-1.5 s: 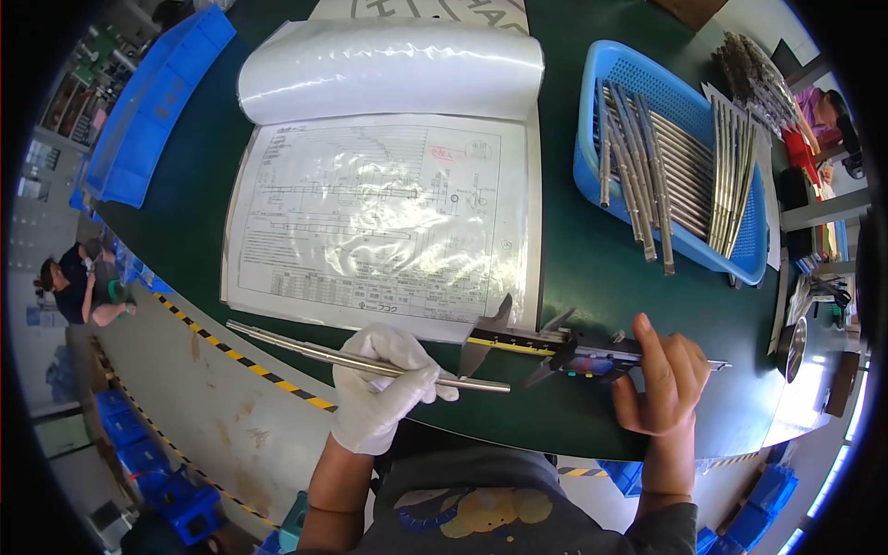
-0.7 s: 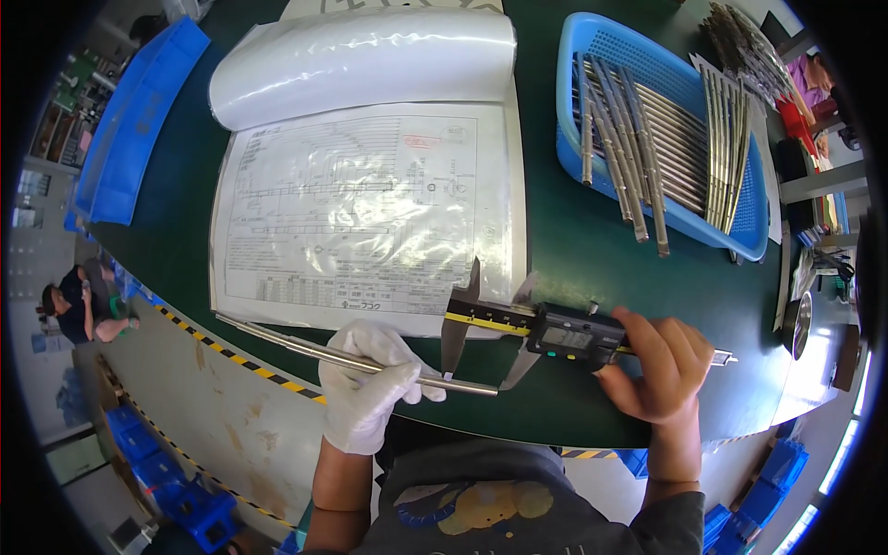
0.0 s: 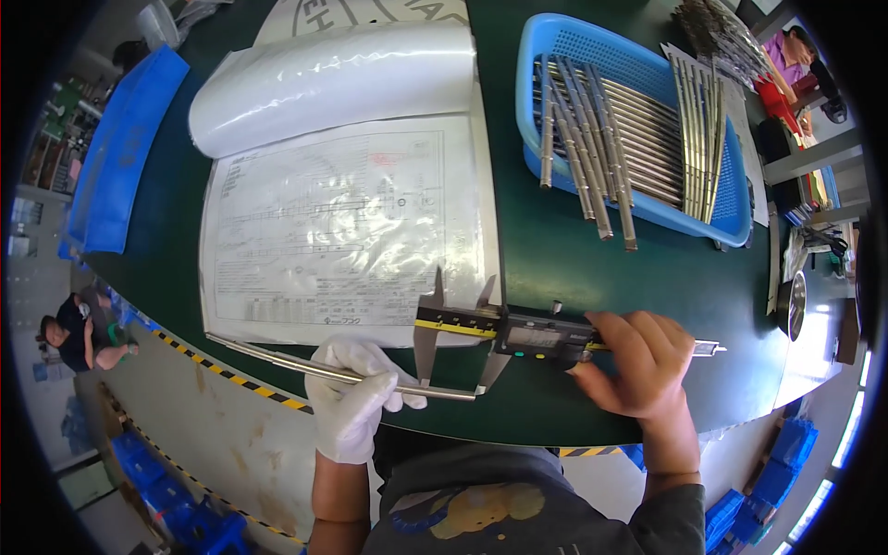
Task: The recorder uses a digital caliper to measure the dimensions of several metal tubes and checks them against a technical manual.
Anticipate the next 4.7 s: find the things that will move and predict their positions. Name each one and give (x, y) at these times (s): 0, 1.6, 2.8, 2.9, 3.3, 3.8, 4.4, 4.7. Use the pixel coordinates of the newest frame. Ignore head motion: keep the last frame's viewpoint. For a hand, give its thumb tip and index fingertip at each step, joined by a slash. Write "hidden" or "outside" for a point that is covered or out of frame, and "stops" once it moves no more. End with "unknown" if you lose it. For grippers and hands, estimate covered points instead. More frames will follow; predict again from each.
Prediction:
right hand: (572, 358)/(599, 318) (570, 357)/(603, 318) (581, 351)/(596, 301) (581, 351)/(596, 300) (582, 351)/(596, 301) (578, 352)/(598, 305) (567, 356)/(603, 322) (568, 357)/(602, 324)

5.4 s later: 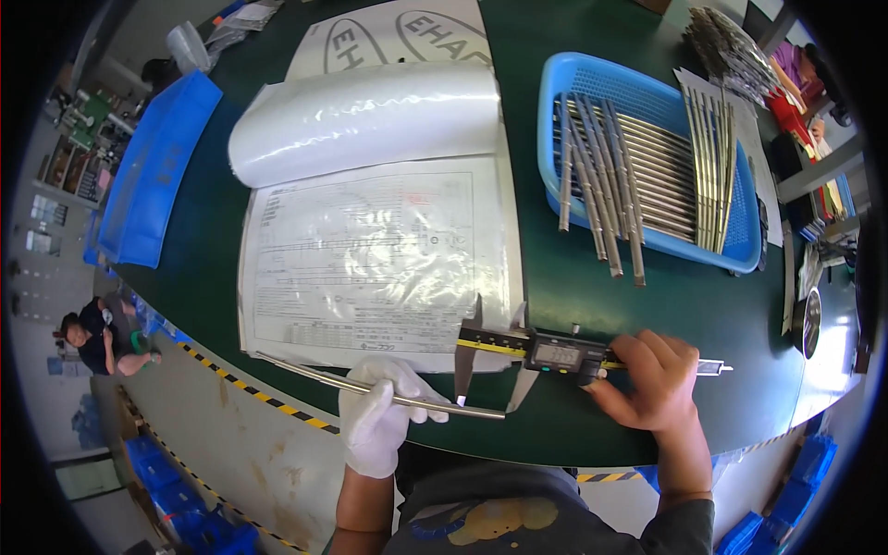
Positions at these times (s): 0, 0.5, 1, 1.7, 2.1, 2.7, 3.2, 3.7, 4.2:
digital caliper: (568, 355) (573, 351) (575, 349) (563, 354) (567, 354) (573, 350) (561, 353) (559, 322) (518, 324)
steel tube: (375, 393) (376, 392) (378, 391) (375, 393) (376, 393) (377, 392) (374, 391) (365, 394) (504, 181)
left hand: (380, 380)/(405, 392) (389, 380)/(409, 391) (392, 379)/(414, 390) (383, 380)/(404, 392) (384, 381)/(407, 391) (391, 381)/(411, 393) (382, 380)/(402, 393) (350, 375)/(375, 386) (553, 164)/(557, 152)
right hand: (583, 380)/(617, 351) (586, 378)/(620, 349) (588, 378)/(621, 348) (584, 378)/(615, 347) (584, 379)/(615, 349) (587, 378)/(619, 347) (585, 376)/(612, 345) (581, 354)/(602, 316) (541, 354)/(557, 321)

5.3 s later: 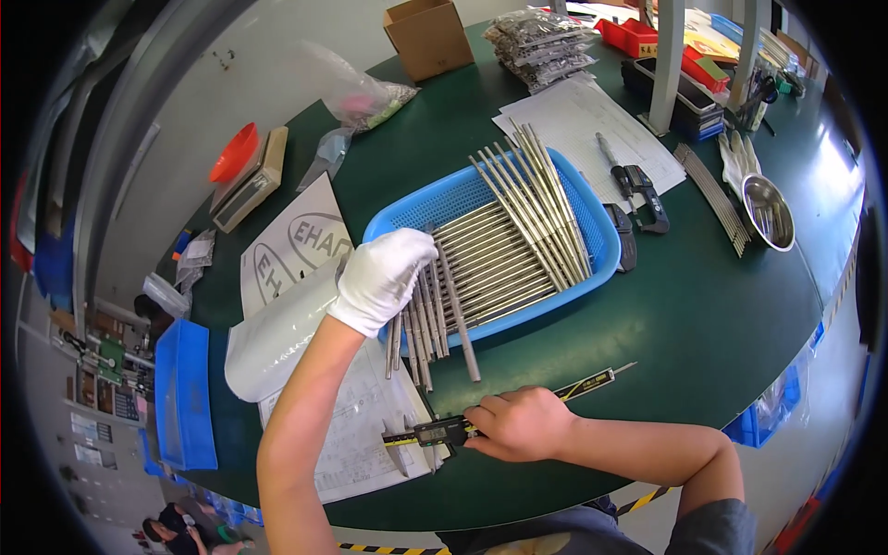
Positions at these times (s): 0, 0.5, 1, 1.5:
digital caliper: (447, 432) (458, 421) (467, 422) (485, 425)
steel tube: (433, 296) (279, 414) (293, 436) (356, 485)
left hand: (419, 262)/(429, 255) (291, 408)/(293, 400) (326, 428)/(337, 429) (371, 476)/(392, 476)
right hand: (474, 444)/(478, 419) (487, 432)/(489, 406) (498, 431)/(490, 400) (515, 426)/(491, 391)

